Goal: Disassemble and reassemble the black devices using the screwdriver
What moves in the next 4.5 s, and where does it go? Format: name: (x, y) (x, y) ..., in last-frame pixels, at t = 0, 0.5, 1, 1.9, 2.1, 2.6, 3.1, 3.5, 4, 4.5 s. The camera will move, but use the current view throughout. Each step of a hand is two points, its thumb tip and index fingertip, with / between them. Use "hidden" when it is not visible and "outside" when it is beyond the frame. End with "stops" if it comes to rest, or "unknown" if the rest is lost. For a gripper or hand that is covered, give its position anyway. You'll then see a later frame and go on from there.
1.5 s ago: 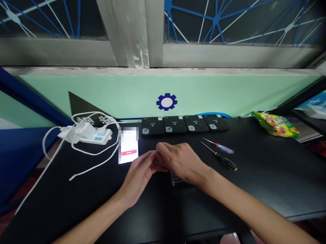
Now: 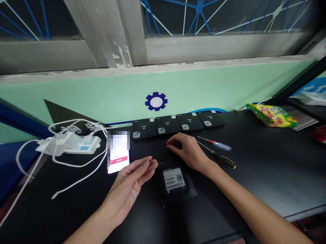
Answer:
black box device with white barcode label: (172, 179) (172, 179) (172, 179) (170, 173) (170, 172) (171, 172) (167, 178) stops
left hand: (150, 161)/(150, 158) (156, 167)/(155, 163) (175, 213)/(186, 214) (174, 200)/(181, 199) (171, 199)/(182, 199) (168, 196)/(182, 195) (159, 172)/(162, 183) (154, 169)/(153, 181) (148, 164)/(148, 165) (148, 164)/(150, 160)
right hand: (169, 146)/(167, 145) (169, 147)/(169, 148) (168, 147)/(169, 149) (179, 166)/(179, 165) (179, 166)/(180, 165) (181, 168)/(179, 166) (161, 173)/(159, 170) (156, 174)/(151, 171) (153, 160)/(151, 160) (160, 162)/(159, 163)

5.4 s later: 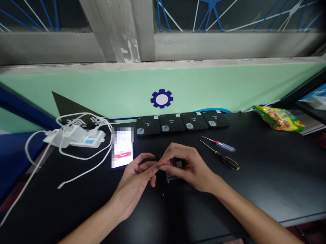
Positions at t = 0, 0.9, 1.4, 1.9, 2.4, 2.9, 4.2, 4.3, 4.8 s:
black and yellow screwdriver: (225, 159) (225, 159) (225, 159) (225, 159) (227, 157) (229, 155) (193, 147) (192, 149) (192, 150)
left hand: (160, 166)/(154, 157) (143, 153)/(151, 158) (141, 152)/(148, 160) (145, 155)/(152, 166) (163, 171)/(162, 161) (173, 188)/(170, 159) stops
right hand: (161, 169)/(158, 167) (167, 192)/(166, 191) (168, 189)/(165, 191) (169, 190)/(163, 190) (199, 163)/(194, 161) (234, 160)/(233, 158) (200, 137)/(185, 148) (196, 141)/(187, 147) (196, 143)/(188, 150)

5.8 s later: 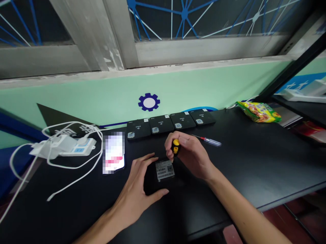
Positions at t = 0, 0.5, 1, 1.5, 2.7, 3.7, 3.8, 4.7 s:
right hand: (178, 138)/(168, 150) (178, 137)/(167, 149) (178, 137)/(167, 150) (177, 139)/(167, 151) (177, 138)/(169, 154) (172, 145)/(172, 149) (172, 145)/(171, 149) (170, 147)/(172, 150)

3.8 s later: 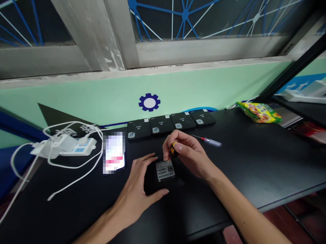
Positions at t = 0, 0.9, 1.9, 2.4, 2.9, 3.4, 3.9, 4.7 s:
black box device with white barcode label: (162, 171) (163, 171) (167, 180) (170, 184) (169, 185) (169, 185) (170, 184) (171, 183)
black and yellow screwdriver: (174, 150) (176, 149) (186, 144) (173, 153) (170, 153) (169, 154) stops
left hand: (163, 186)/(159, 158) (163, 186)/(159, 158) (165, 198)/(158, 157) (168, 205)/(163, 163) (166, 204)/(164, 163) (159, 207)/(165, 163) (159, 203)/(165, 169) (168, 206)/(165, 164)
right hand: (173, 145)/(171, 149) (170, 147)/(172, 150) (193, 131)/(184, 151) (176, 147)/(168, 158) (171, 151)/(167, 153) (169, 153)/(167, 152) (170, 151)/(157, 160) (163, 161)/(161, 150)

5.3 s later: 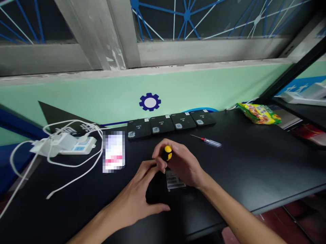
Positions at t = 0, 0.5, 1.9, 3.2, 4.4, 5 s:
black and yellow screwdriver: (167, 155) (165, 155) (165, 155) (164, 158) (162, 159) (161, 159)
right hand: (170, 145)/(157, 155) (168, 147)/(156, 157) (168, 148)/(155, 157) (164, 159)/(162, 155) (162, 156)/(158, 160) (162, 157)/(156, 161)

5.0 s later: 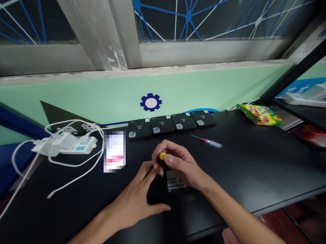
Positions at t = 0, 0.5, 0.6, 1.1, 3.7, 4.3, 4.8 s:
black and yellow screwdriver: (162, 159) (164, 158) (163, 160) (168, 161) (163, 176) (167, 176) (166, 175)
right hand: (163, 157)/(158, 161) (167, 151)/(155, 160) (164, 157)/(157, 161) (169, 162)/(166, 157) (164, 180)/(157, 186) (166, 194)/(161, 176) (167, 191)/(162, 172)

